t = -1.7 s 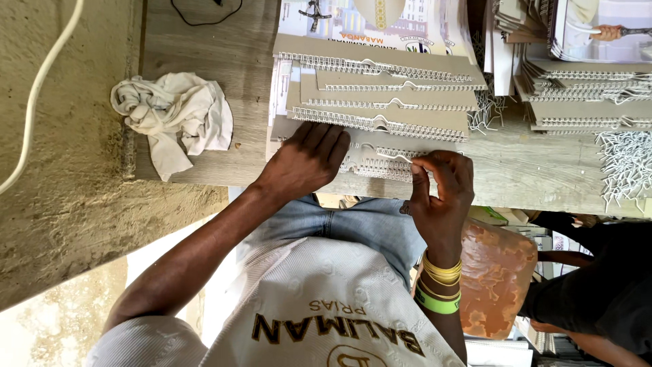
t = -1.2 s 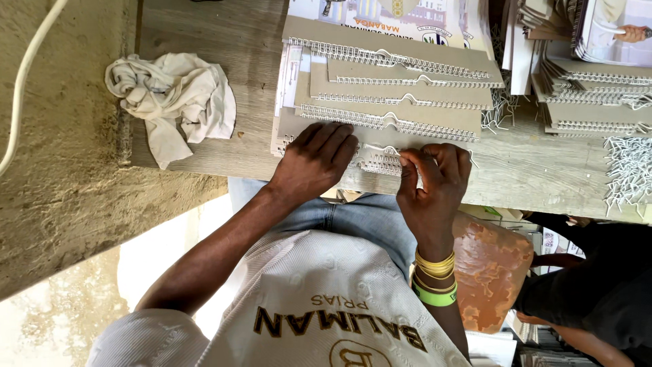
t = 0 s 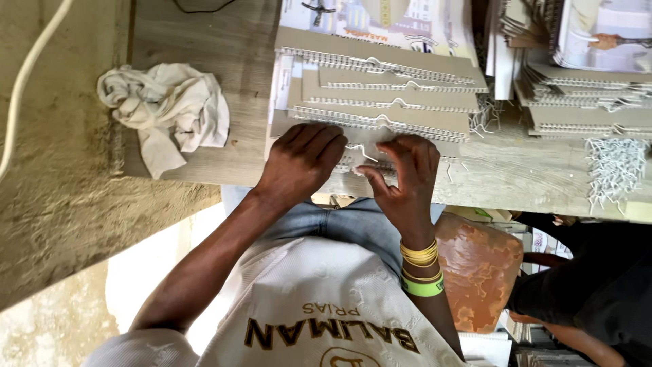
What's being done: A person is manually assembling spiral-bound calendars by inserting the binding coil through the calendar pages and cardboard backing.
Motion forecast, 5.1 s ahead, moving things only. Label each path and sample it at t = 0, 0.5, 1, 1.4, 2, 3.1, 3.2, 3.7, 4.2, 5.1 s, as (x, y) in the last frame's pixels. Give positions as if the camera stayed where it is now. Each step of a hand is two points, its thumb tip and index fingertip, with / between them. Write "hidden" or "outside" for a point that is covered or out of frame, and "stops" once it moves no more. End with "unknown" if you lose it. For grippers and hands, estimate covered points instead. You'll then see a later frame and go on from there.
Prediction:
white wire hanger hook: (362, 149) (382, 151) (387, 148) (383, 149) (379, 132) stops
white wire hanger hook: hidden hidden hidden hidden hidden (382, 158) (378, 159) (358, 154) (371, 157) (378, 149)
left hand: (337, 139)/(341, 141) (368, 143)/(369, 148) (374, 137)/(375, 144) (383, 176)/(386, 169) (338, 157)/(352, 146) (344, 148)/(347, 151) (343, 148)/(347, 149) (336, 144)/(344, 147) (368, 154)/(366, 160) (373, 141)/(374, 148)
right hand: (359, 161)/(378, 148) (388, 145)/(386, 149) (388, 142)/(386, 145) (393, 149)/(405, 146) (490, 170)/(488, 174) (398, 162)/(397, 170) (393, 163)/(392, 170) (367, 154)/(366, 164) (377, 156)/(378, 160) (384, 147)/(382, 150)

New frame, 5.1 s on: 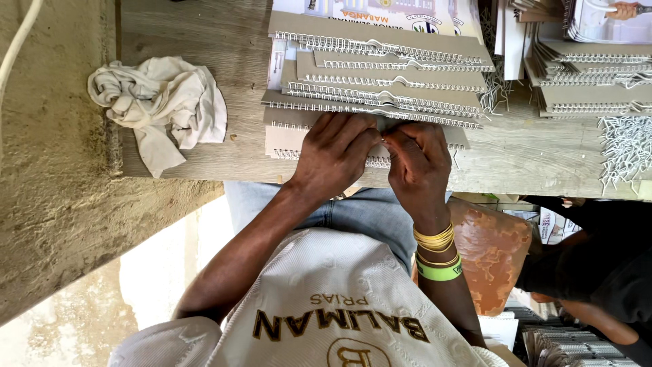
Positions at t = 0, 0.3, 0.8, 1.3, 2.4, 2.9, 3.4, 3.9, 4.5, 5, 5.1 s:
white wire hanger hook: (381, 139) (386, 140) (384, 141) (391, 136) hidden hidden hidden (376, 126) stops
white wire hanger hook: hidden hidden hidden hidden hidden hidden hidden (394, 161) (375, 159) (377, 154) (382, 156)
stack of spiral-bound calendars: (377, 67) (377, 67) (377, 67) (377, 67) (390, 72) (382, 72) (377, 68) stops
left hand: (375, 131)/(376, 137) (386, 133)/(378, 142) (375, 135)/(366, 141) (387, 128)/(377, 135) (363, 143)/(380, 133) (348, 152)/(361, 142) (344, 154)/(346, 153) (346, 149)/(345, 154) (347, 147)/(344, 155) (341, 142)/(344, 149) (340, 142)/(343, 149)
right hand: (387, 136)/(385, 139) (393, 141)/(388, 136) (388, 141)/(395, 146) (401, 132)/(400, 137) (467, 160)/(468, 162) (480, 163)/(481, 165) (433, 175)/(433, 170) (416, 162)/(410, 165) (394, 162)/(389, 167) (398, 161)/(393, 166) (404, 161)/(399, 167)

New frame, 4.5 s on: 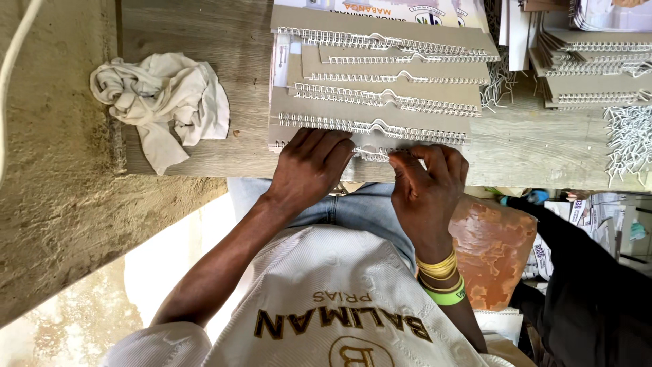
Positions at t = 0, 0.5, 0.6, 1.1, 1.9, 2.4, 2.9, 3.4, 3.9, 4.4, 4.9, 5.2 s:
white wire hanger hook: (377, 153) (379, 147) (385, 149) (380, 149) (359, 138) (379, 138) (382, 138) (381, 138) (378, 131) (374, 124) stops
stack of spiral-bound calendars: (379, 67) (379, 67) (379, 67) (379, 67) (379, 67) (379, 67) (379, 67) (379, 67) (379, 67) (394, 49) (393, 57) (393, 56)
left hand: (349, 141)/(346, 149) (343, 136)/(346, 143) (342, 136)/(345, 143) (340, 136)/(344, 143) (336, 125)/(335, 130) (374, 142)/(371, 149) (367, 131)/(375, 135) (369, 129)/(371, 137) (396, 138)/(406, 121) (384, 144)/(405, 136) (376, 135)/(396, 132) (356, 135)/(382, 131)
right hand: (396, 155)/(391, 160) (401, 154)/(395, 159) (407, 155)/(401, 160) (400, 155)/(394, 158) (356, 155)/(369, 137) (385, 135)/(382, 134) (388, 131)/(383, 133) (387, 131)/(384, 133) (391, 135)/(389, 139) (516, 116)/(522, 108) (513, 118)/(514, 117) (520, 142)/(512, 150)

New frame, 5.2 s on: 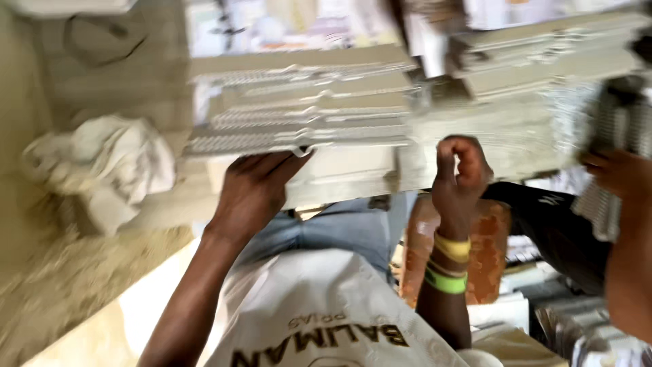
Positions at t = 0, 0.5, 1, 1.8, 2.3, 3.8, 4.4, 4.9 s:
white wire hanger hook: hidden (332, 163) (315, 172) (310, 173) (314, 164) (308, 162) (317, 161) (303, 147)
stack of spiral-bound calendars: (301, 87) (291, 93) (276, 92) (276, 92) (276, 92) (276, 92) (276, 92) (291, 80)
left hand: (284, 165)/(308, 157) (279, 180)/(287, 175) (277, 169)/(282, 174) (296, 171)/(300, 177) (291, 163)/(300, 161) (285, 160)/(289, 162) (298, 158)/(303, 160) (276, 157)/(286, 155)
right hand: (446, 142)/(441, 150) (349, 166)/(343, 168) (333, 170)/(326, 174) (315, 165)/(316, 171) (315, 158)/(316, 161) (312, 154)/(312, 157) (317, 158)/(314, 156) (434, 122)/(426, 122)

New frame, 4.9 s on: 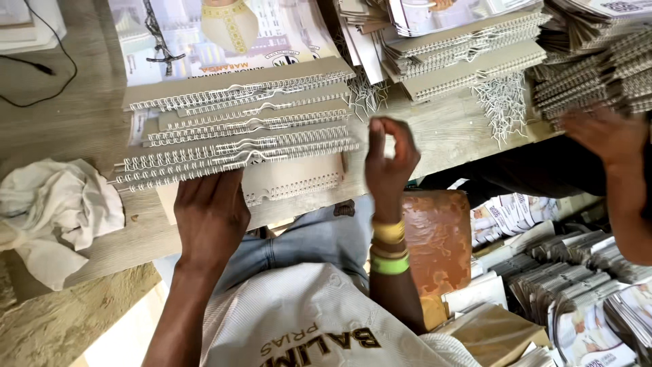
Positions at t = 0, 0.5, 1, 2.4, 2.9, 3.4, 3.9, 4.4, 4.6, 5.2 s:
white wire hanger hook: hidden hidden (274, 184) (252, 184) (270, 179) (275, 174) (273, 175) (269, 171) (268, 169) (263, 165)
left hand: (230, 175)/(240, 172) (239, 172)/(244, 165) (226, 194)/(241, 184) (213, 184)/(223, 186) (238, 182)/(246, 185) (247, 179)/(255, 179) (249, 172)/(257, 183) (271, 177)/(272, 184) (274, 195)/(267, 192) (254, 185)/(257, 177)
right hand: (379, 121)/(372, 122) (398, 124)/(399, 121) (291, 181)/(283, 181) (249, 201)/(256, 188) (269, 173)/(268, 175) (266, 174)/(270, 167) (266, 173)/(269, 173) (275, 170)/(281, 171) (281, 179)/(280, 180) (393, 108)/(396, 109)

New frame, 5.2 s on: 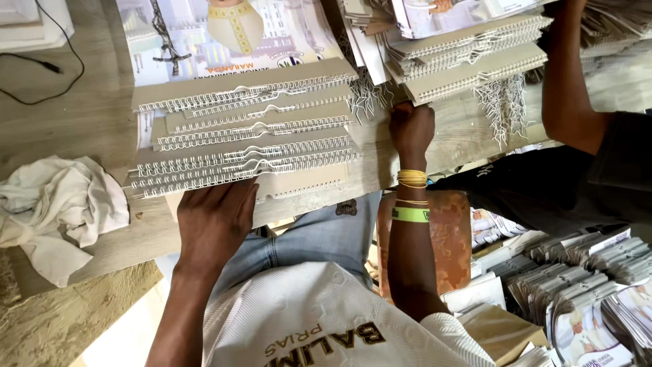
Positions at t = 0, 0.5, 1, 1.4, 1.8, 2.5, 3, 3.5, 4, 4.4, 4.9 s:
white wire hanger hook: hidden hidden (279, 195) (274, 183) (253, 196) (255, 195) (259, 194) (259, 193) (262, 190) (268, 190) (261, 188)
left hand: (253, 184)/(257, 176) (253, 186)/(256, 179) (229, 198)/(240, 186) (229, 195)/(237, 189) (227, 193)/(234, 196) (242, 197)/(246, 197) (240, 189)/(245, 193) (243, 187)/(246, 191) (242, 183)/(246, 191) (253, 180)/(256, 190) (288, 227)/(264, 203)
right hand: (392, 111)/(394, 112) (405, 113)/(407, 122) (294, 195)/(289, 194) (294, 183)/(282, 183) (272, 194)/(263, 198) (263, 187)/(262, 188) (261, 187)/(262, 190) (259, 185)/(261, 188) (259, 187)/(264, 183) (261, 185)/(264, 185) (271, 181)/(274, 180)

